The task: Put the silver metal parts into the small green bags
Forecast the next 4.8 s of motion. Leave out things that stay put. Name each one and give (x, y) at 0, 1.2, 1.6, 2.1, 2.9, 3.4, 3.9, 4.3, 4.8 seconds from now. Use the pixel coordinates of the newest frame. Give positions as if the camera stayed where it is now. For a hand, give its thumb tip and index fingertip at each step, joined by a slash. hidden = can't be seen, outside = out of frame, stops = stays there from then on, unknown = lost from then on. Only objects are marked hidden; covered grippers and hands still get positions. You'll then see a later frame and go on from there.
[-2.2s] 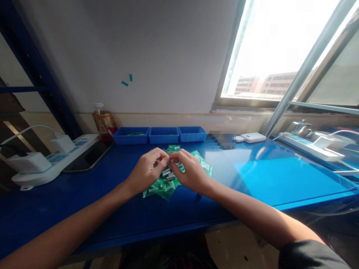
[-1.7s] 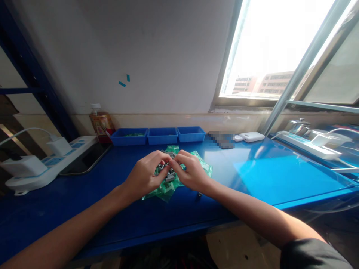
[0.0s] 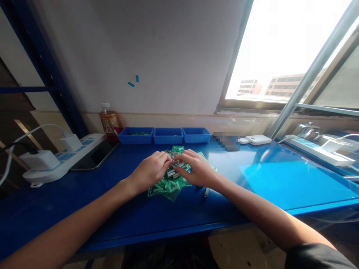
left hand: (172, 163)/(170, 167) (173, 164)/(174, 157) (171, 158)/(171, 161) (160, 164)/(165, 162) (152, 161)/(149, 159) (150, 156)/(147, 157) (160, 154)/(160, 154) (169, 160)/(170, 157) (171, 161)/(174, 160)
right hand: (176, 168)/(174, 162) (179, 160)/(179, 163) (176, 164)/(176, 158) (179, 135)/(180, 132) (177, 165)/(176, 162) (177, 165)/(176, 163) (176, 165)/(174, 159) (176, 162)/(175, 164) (177, 160)/(180, 170)

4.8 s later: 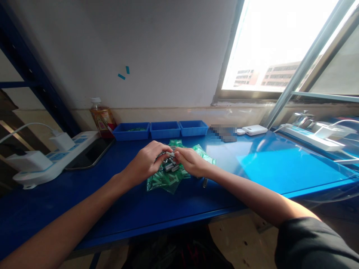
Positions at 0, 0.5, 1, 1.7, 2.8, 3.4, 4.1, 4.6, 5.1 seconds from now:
silver metal sleeve: (172, 154) (174, 152) (173, 152) (173, 154) (170, 152) (172, 153) (170, 152) (165, 144) hidden
left hand: (168, 155)/(171, 153) (169, 156)/(175, 152) (167, 153)/(174, 148) (168, 156)/(175, 150) (168, 151)/(168, 154) (172, 161)/(172, 152) (169, 157)/(170, 150) (158, 148)/(160, 151) (139, 164)/(141, 161)
right hand: (174, 153)/(177, 163) (176, 154)/(179, 162) (176, 155)/(173, 157) (176, 158)/(177, 163) (171, 160)/(172, 155) (175, 151)/(176, 155) (174, 151)/(175, 154) (166, 146)/(166, 144) (171, 136)/(172, 130)

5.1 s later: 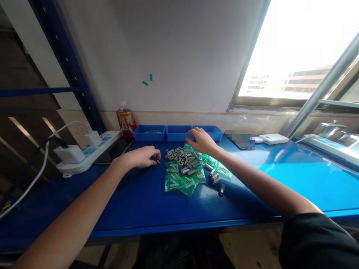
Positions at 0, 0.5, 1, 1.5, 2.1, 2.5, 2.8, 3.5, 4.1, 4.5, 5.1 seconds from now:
left hand: (157, 164)/(159, 161) (170, 158)/(170, 158) (183, 160)/(186, 155) (186, 161)/(189, 158) (184, 158)/(187, 155) (186, 159)/(189, 154) (187, 158)/(189, 155) (187, 156)/(190, 153) (189, 155)/(188, 155) (190, 164)/(187, 155) (187, 157)/(184, 162)
right hand: (187, 139)/(189, 134) (186, 162)/(185, 157) (187, 162)/(185, 164) (191, 161)/(187, 163) (186, 159)/(185, 161) (186, 158)/(185, 161) (188, 158)/(187, 160) (189, 156)/(188, 158) (191, 156)/(189, 156) (190, 153)/(190, 157) (189, 159)/(187, 158)

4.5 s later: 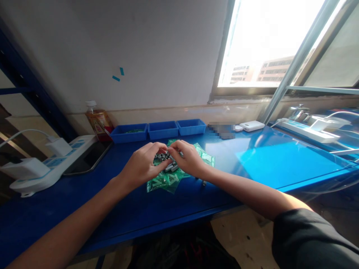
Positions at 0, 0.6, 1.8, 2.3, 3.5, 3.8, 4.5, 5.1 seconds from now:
silver metal sleeve: (168, 152) (166, 153) (184, 132) hidden hidden hidden hidden hidden
left hand: (170, 161)/(166, 152) (165, 154)/(164, 159) (149, 160)/(152, 155) (142, 158)/(149, 158) (146, 162)/(145, 161) (147, 155)/(146, 153) (167, 156)/(162, 154) (168, 154)/(164, 153)
right hand: (169, 149)/(170, 154) (168, 156)/(166, 155) (184, 132)/(183, 133) (191, 120)/(192, 115) (170, 159)/(169, 155) (170, 161)/(167, 155) (169, 158)/(169, 157) (173, 155)/(167, 153)

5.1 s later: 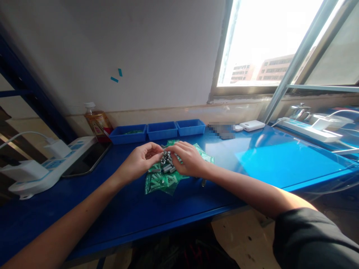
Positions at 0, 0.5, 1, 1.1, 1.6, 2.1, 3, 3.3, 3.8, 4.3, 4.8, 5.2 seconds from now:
left hand: (166, 155)/(162, 154) (167, 160)/(166, 152) (166, 155)/(166, 159) (163, 154)/(164, 160) (147, 159)/(150, 157) (150, 157)/(150, 156) (163, 160)/(161, 151) (166, 158)/(162, 152) (166, 158)/(168, 160) (162, 154)/(162, 162) (163, 158)/(164, 151) (163, 158)/(163, 153)
right hand: (171, 156)/(166, 154) (167, 155)/(168, 155) (168, 157)/(166, 156) (168, 157)/(168, 157) (194, 129)/(194, 122) (183, 144)/(175, 143) (168, 158)/(162, 156) (167, 157)/(163, 157) (166, 159)/(165, 158) (167, 155)/(167, 153) stops

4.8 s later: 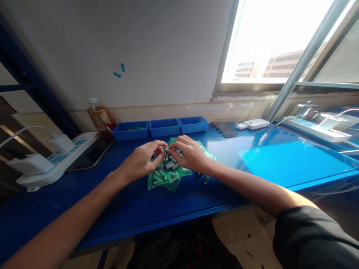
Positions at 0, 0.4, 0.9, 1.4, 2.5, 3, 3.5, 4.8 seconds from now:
left hand: (166, 155)/(167, 148) (166, 154)/(165, 150) (152, 148)/(154, 149) (147, 154)/(149, 154) (164, 156)/(165, 153) (167, 156)/(168, 154) (169, 157)/(169, 155) (167, 154)/(167, 147)
right hand: (170, 151)/(171, 151) (169, 154)/(169, 150) (172, 143)/(174, 143) (192, 134)/(195, 130) (169, 157)/(170, 154) (171, 156)/(171, 158) (176, 156)/(171, 158) (170, 152)/(171, 151)

